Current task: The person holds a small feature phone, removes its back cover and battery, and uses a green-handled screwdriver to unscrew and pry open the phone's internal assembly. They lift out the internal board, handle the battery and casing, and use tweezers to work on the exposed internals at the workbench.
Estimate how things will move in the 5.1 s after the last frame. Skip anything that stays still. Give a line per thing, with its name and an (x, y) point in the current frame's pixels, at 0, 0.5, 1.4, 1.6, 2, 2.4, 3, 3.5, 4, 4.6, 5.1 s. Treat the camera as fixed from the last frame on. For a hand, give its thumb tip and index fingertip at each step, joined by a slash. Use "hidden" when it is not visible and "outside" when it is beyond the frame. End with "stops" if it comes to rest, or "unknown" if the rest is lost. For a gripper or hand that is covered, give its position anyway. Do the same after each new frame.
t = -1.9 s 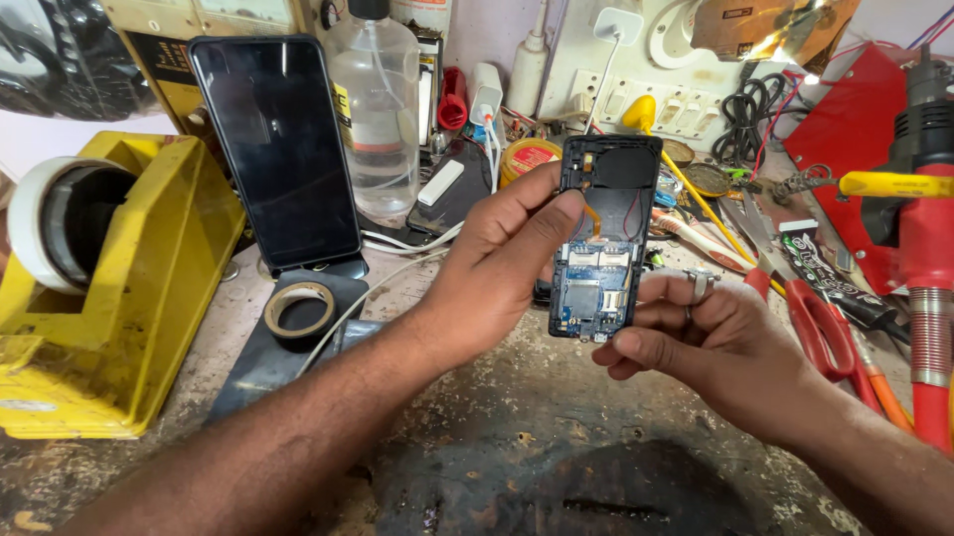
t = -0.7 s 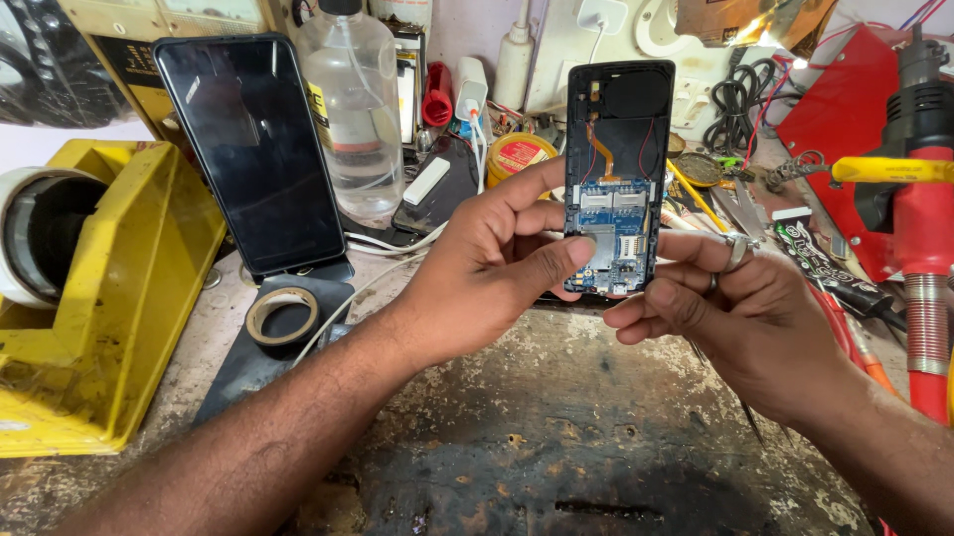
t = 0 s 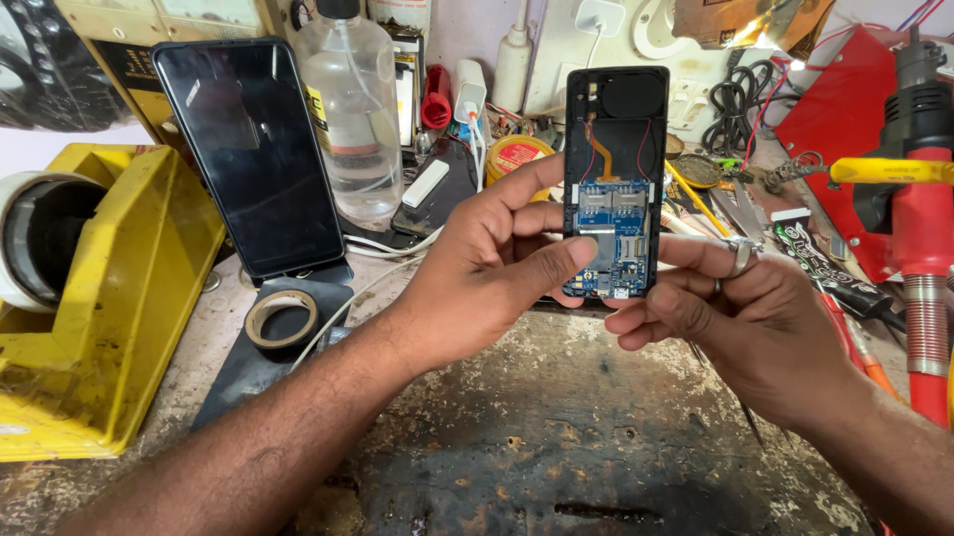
opened black feature phone: (613, 185) (612, 197) (607, 198) (601, 200) (602, 204) (601, 233) (573, 265) (572, 269) (571, 276) (585, 296) (592, 321)
black tweezers: (742, 409) (742, 409) (742, 409) (742, 409) (742, 409) (742, 409) (742, 409) (739, 399) (772, 330) (848, 171) (864, 181)
left hand: (584, 253)/(591, 154) (569, 236)/(602, 198) (569, 230)/(600, 193) (567, 225)/(599, 182) (568, 226)/(598, 182) (580, 252)/(600, 205) (572, 272)/(581, 224) (577, 273)/(588, 243) (575, 274)/(591, 247) (614, 309)/(614, 242) (646, 355)/(621, 281)
right hand: (662, 295)/(631, 253) (657, 294)/(630, 263) (652, 299)/(632, 258) (651, 297)/(634, 251) (647, 305)/(638, 241) (657, 287)/(639, 249) (697, 269)/(707, 265) (711, 374)/(723, 340) (715, 329)/(729, 312) (837, 203)/(826, 156) (864, 187)/(823, 175)

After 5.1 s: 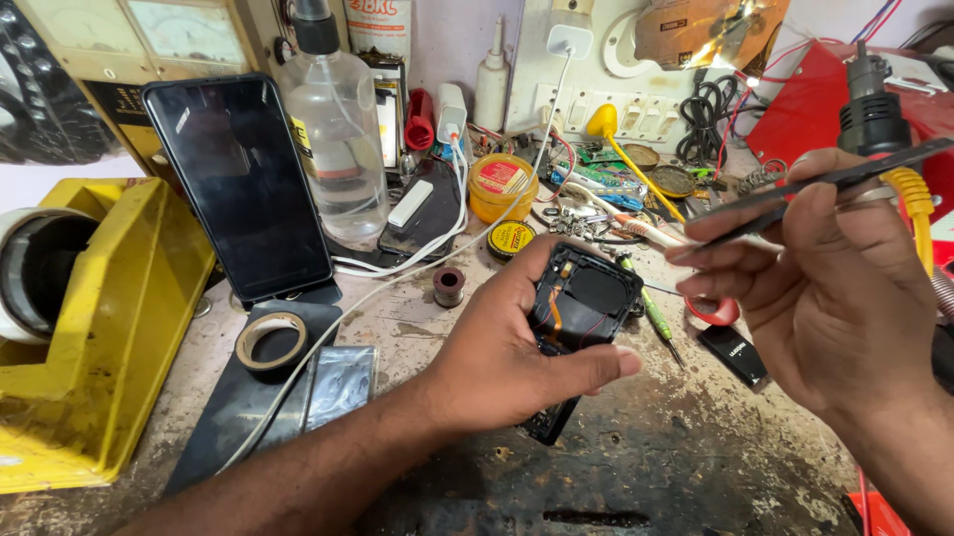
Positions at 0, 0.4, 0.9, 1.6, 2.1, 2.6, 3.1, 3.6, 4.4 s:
opened black feature phone: (577, 331) (584, 326) (583, 332) (579, 332) (585, 329) (588, 321) (588, 299) (591, 295) (608, 301)
black tweezers: (817, 188) (817, 254) (821, 304) (793, 252) (796, 246) (786, 251) (789, 213) (824, 240) (790, 284)
left hand: (630, 361)/(604, 291) (625, 360)/(579, 284) (613, 359)/(578, 294) (603, 368)/(569, 281) (593, 368)/(561, 266) (587, 365)/(601, 252) (583, 341)/(608, 250) (570, 329)/(585, 249) (580, 332)/(591, 252)
right hand: (826, 192)/(788, 181) (804, 270)/(813, 242) (787, 327)/(804, 286) (757, 271)/(755, 244) (728, 268)/(760, 234) (688, 276)/(738, 233) (724, 240)/(752, 201) (745, 255)/(796, 218) (725, 298)/(793, 258)

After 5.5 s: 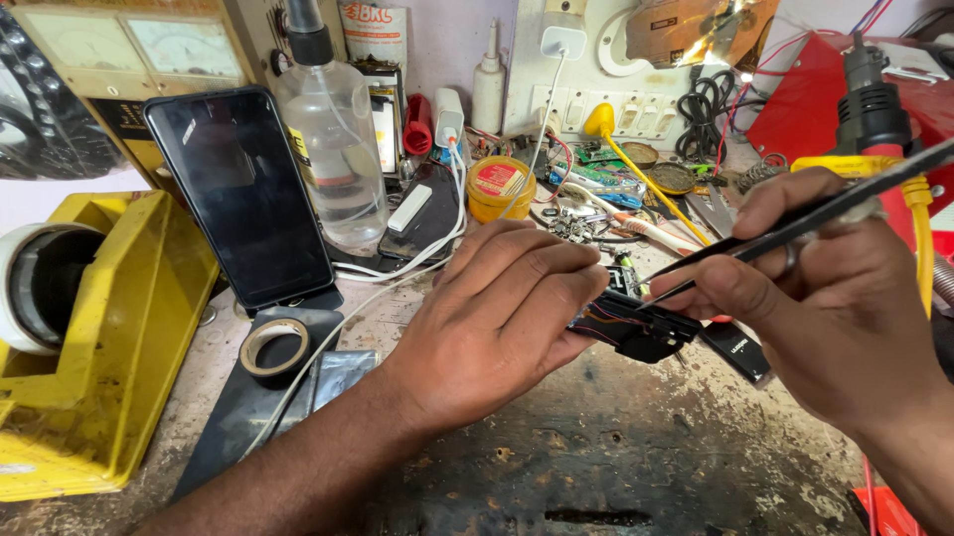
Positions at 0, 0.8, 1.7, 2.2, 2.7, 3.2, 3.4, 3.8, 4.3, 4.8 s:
opened black feature phone: (617, 322) (619, 323) (632, 343) (633, 350) (614, 300) (616, 295) (614, 293) (615, 301) (562, 269) (574, 334)
black tweezers: (797, 225) (791, 275) (800, 266) (789, 224) (813, 211) (819, 239) (817, 246) (811, 208) (827, 191) (779, 246)
left hand: (588, 344)/(596, 273) (587, 359)/(603, 271) (603, 371)/(608, 292) (591, 382)/(603, 298) (587, 341)/(599, 257) (580, 329)/(600, 252) (578, 325)/(597, 248) (579, 334)/(601, 255) (584, 310)/(551, 212) (625, 338)/(575, 225)
right hand: (722, 274)/(751, 229) (707, 300)/(740, 265) (731, 302)/(781, 260) (716, 284)/(727, 239) (769, 228)/(796, 174) (767, 247)/(812, 197) (761, 254)/(814, 214) (749, 244)/(770, 194) (792, 200)/(812, 167) (683, 275)/(706, 244)

